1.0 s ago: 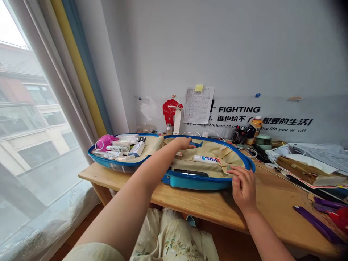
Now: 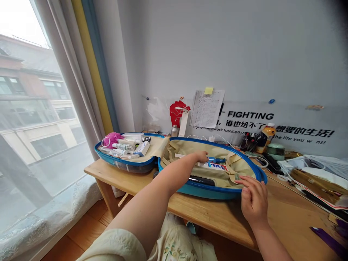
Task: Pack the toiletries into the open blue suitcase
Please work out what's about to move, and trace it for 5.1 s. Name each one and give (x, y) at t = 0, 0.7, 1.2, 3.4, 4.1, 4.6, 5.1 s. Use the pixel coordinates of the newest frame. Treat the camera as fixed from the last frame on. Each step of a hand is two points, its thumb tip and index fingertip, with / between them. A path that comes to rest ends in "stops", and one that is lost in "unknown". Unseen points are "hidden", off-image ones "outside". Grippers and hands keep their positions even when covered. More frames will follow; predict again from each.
white box with blue curve: (142, 149) (142, 149) (142, 149) hidden (145, 149) (226, 157) (229, 176)

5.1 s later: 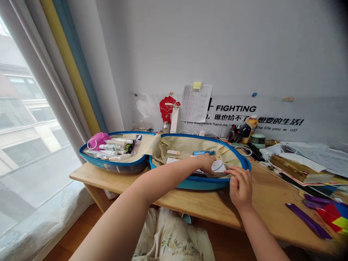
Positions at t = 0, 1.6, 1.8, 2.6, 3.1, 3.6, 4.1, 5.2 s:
white box with blue curve: (219, 167) (211, 170) stops
small clear bottle: hidden hidden hidden (116, 137) (176, 151) (179, 156) (174, 155) (174, 155)
left hand: (214, 177)/(216, 161) (143, 137)/(142, 133) (116, 148)/(117, 140) (121, 140)/(124, 133) (175, 154)/(178, 148) (177, 156)/(177, 153) (174, 146)/(177, 144) (132, 143)/(131, 139)

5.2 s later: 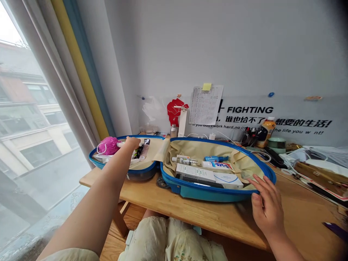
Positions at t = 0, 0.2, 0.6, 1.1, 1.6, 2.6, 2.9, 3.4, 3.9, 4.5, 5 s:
white tube: (136, 144) (142, 135) (186, 120) (189, 147) (189, 157) (194, 159) stops
cream white tube: (127, 146) (127, 146) (127, 146) (127, 146) (127, 146) (127, 146) (130, 147) (133, 147) (156, 133) (190, 151) (191, 152)
left hand: (140, 147)/(139, 143) (143, 137)/(143, 134) (186, 125)/(183, 122) (187, 137)/(183, 139) (186, 151)/(183, 150) (157, 138)/(155, 134) (135, 148)/(133, 144) (134, 150)/(134, 146) (154, 135)/(158, 131) (183, 154)/(189, 149) unknown

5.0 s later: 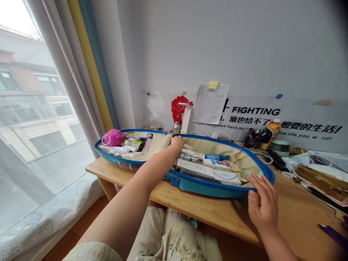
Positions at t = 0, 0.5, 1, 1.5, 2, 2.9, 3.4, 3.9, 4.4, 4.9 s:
slim white tube: (129, 148) (129, 148) (132, 148) (157, 151) (184, 154) stops
small white bottle: hidden hidden hidden hidden hidden (117, 150) hidden hidden hidden (190, 143)

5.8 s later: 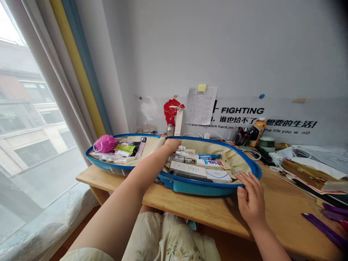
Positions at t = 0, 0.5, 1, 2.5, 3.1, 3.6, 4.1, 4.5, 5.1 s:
lime green tube: (125, 148) (125, 148) (125, 148) (125, 148) (125, 148) (125, 148) (146, 138) (158, 132) (187, 153)
left hand: (180, 149)/(179, 145) (179, 151)/(178, 147) (139, 146)/(137, 143) (190, 164)/(189, 163) (138, 143)/(138, 138) (131, 149)/(130, 145) (132, 145)/(132, 142) (155, 134)/(155, 131) (183, 156)/(185, 150)

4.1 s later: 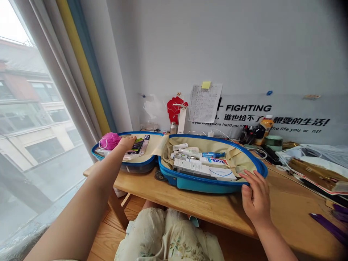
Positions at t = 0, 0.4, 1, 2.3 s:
lime green tube: (149, 136) (162, 129) (190, 151) (184, 156)
left hand: (136, 143)/(135, 139) (158, 132)/(158, 129) (187, 154)/(188, 148) (131, 149)/(129, 145)

